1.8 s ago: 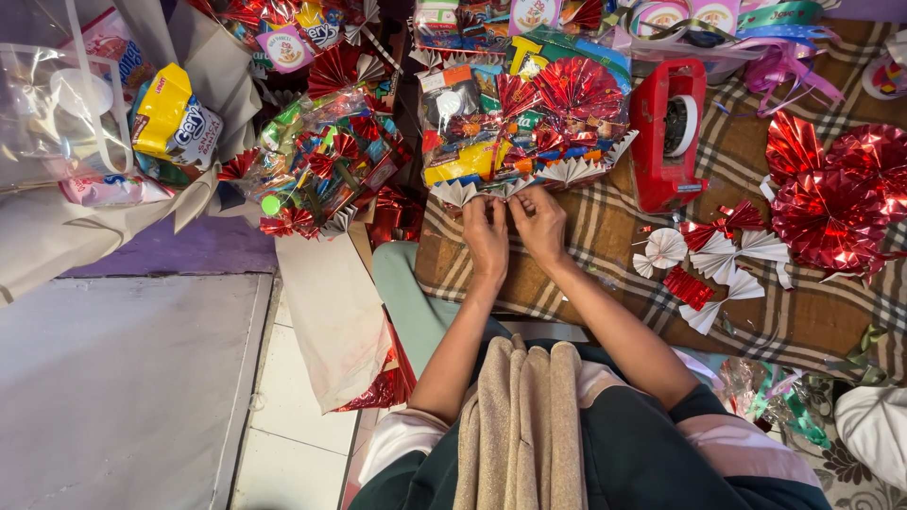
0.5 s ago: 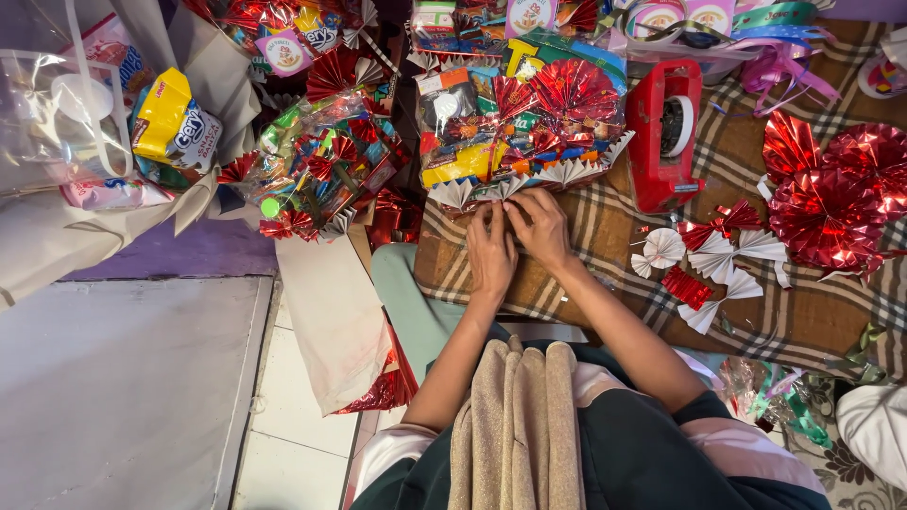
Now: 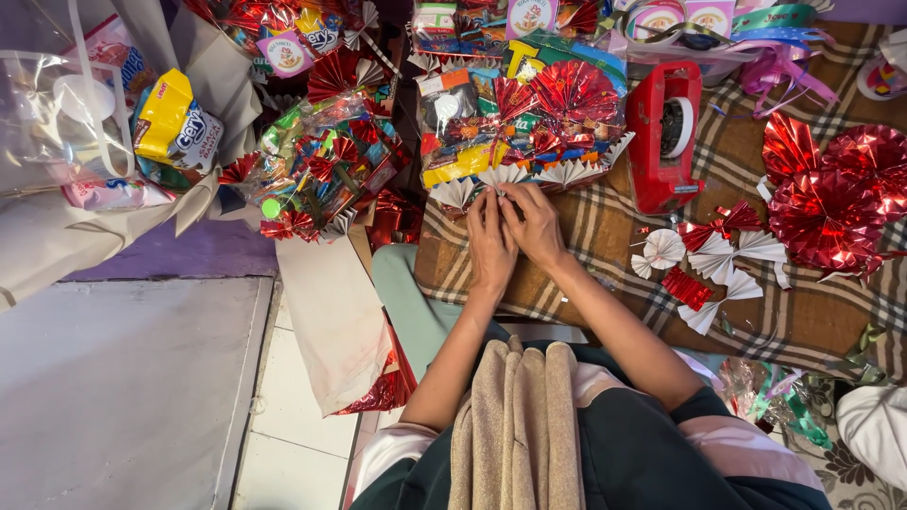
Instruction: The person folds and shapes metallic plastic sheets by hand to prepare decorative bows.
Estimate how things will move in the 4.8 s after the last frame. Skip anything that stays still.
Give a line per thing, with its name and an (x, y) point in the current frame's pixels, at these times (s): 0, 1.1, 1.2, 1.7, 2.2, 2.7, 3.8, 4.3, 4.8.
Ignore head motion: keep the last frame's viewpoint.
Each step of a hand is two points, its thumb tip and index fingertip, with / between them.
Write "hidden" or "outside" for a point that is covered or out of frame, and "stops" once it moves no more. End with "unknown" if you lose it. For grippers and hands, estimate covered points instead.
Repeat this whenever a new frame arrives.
left hand: (502, 219)/(492, 186) (474, 214)/(461, 204) (478, 207)/(459, 200) (479, 204)/(454, 198) (502, 240)/(503, 233) (492, 226)/(490, 216) (498, 226)/(497, 218) (498, 222)/(495, 216) (492, 221)/(493, 212)
right hand: (503, 199)/(499, 186) (502, 201)/(494, 187) (500, 201)/(495, 189) (515, 207)/(510, 197) (518, 233)/(515, 214) (523, 238)/(516, 222) (508, 215)/(509, 209) (504, 218)/(505, 209) (512, 214)/(511, 207)

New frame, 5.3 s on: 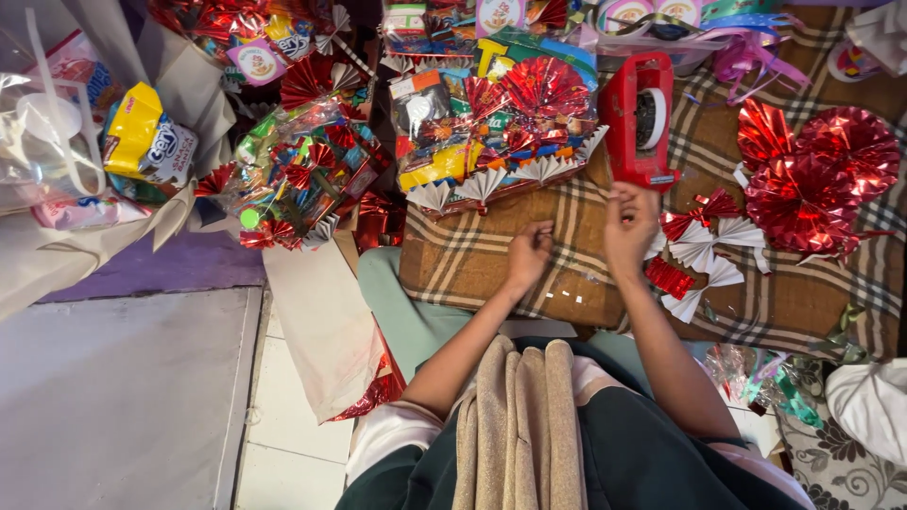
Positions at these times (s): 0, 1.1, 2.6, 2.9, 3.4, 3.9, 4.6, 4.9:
left hand: (548, 241)/(552, 225) (622, 219)/(649, 185) (531, 244)/(530, 242) (512, 239)/(495, 232) (483, 226)/(479, 223) (480, 225)/(480, 226) (480, 224)/(478, 222) (487, 226)/(484, 225)
right hand: (614, 194)/(617, 185) (666, 192)/(666, 191) (536, 246)/(538, 225) (540, 238)/(540, 234) (547, 236)/(548, 231) (546, 235)/(547, 231) (496, 239)/(502, 230) (490, 219)/(498, 213)

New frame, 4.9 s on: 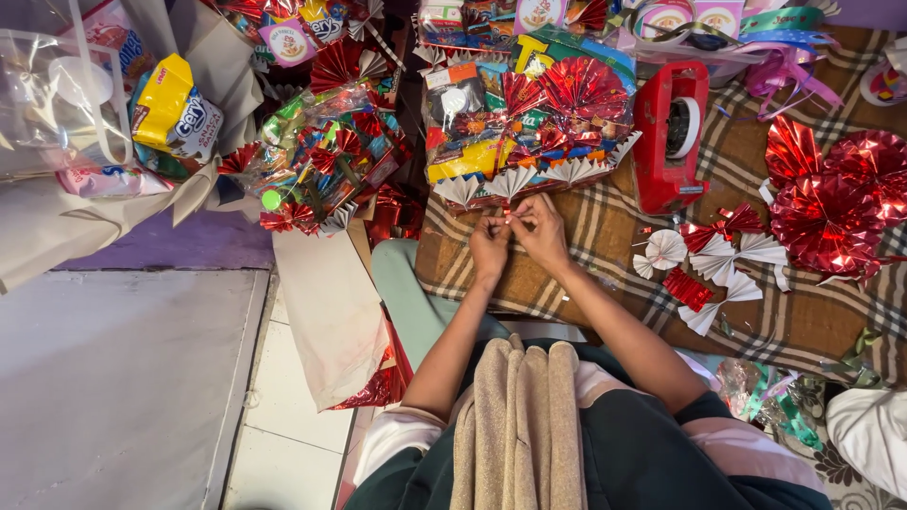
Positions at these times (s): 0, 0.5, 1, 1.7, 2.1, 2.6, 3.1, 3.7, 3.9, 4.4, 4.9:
left hand: (508, 222)/(504, 221) (505, 215)/(509, 211) (503, 210)/(503, 207) (504, 208)/(506, 207) (499, 219)/(500, 211) (502, 211)/(506, 216) (504, 209)/(507, 217) (494, 236)/(491, 220) (505, 242)/(504, 210) (507, 246)/(505, 214) (516, 240)/(517, 208)
right hand: (512, 215)/(521, 210) (515, 208)/(524, 205) (527, 231)/(531, 228) (520, 220)/(520, 217) (517, 212)/(518, 211) (517, 212)/(517, 210) (520, 213)/(519, 210) (541, 210)/(536, 206) (525, 224)/(515, 208) (531, 228)/(516, 207) (527, 222)/(518, 204)

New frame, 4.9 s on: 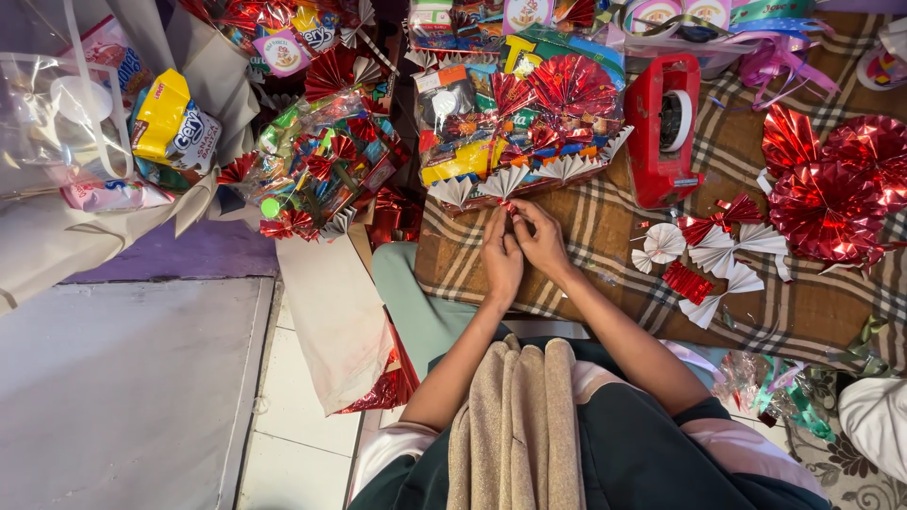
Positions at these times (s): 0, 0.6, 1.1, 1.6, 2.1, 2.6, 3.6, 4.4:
white pleated bow with red foil backing: (735, 246) (735, 246) (735, 246) (735, 246) (735, 246) (735, 246) (736, 206) (706, 199)
left hand: (508, 238)/(508, 206) (499, 227)/(504, 202) (496, 221)/(493, 188) (491, 234)/(489, 201) (516, 251)/(513, 229) (585, 256)/(604, 239) (588, 266)/(602, 245) (607, 253)/(612, 244)
right hand: (518, 220)/(509, 202) (515, 209)/(509, 199) (497, 192)/(506, 194) (525, 205)/(519, 202) (561, 221)/(555, 214) (690, 236)/(687, 224) (756, 223)/(770, 203) (612, 238)/(609, 236)

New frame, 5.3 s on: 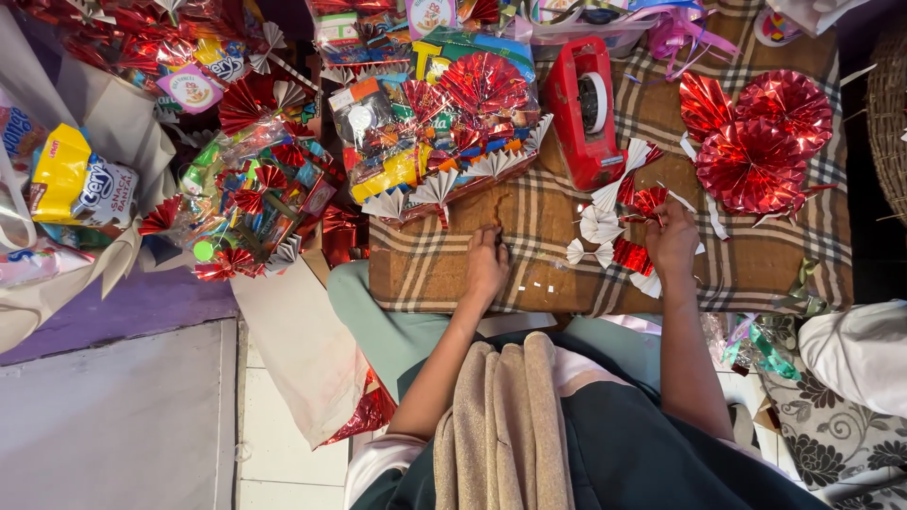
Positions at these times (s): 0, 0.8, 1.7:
left hand: (503, 249)/(500, 231) (622, 238)/(623, 212) (617, 225)/(625, 220)
right hand: (652, 224)/(655, 213) (644, 228)/(646, 223) (639, 228)/(638, 221)

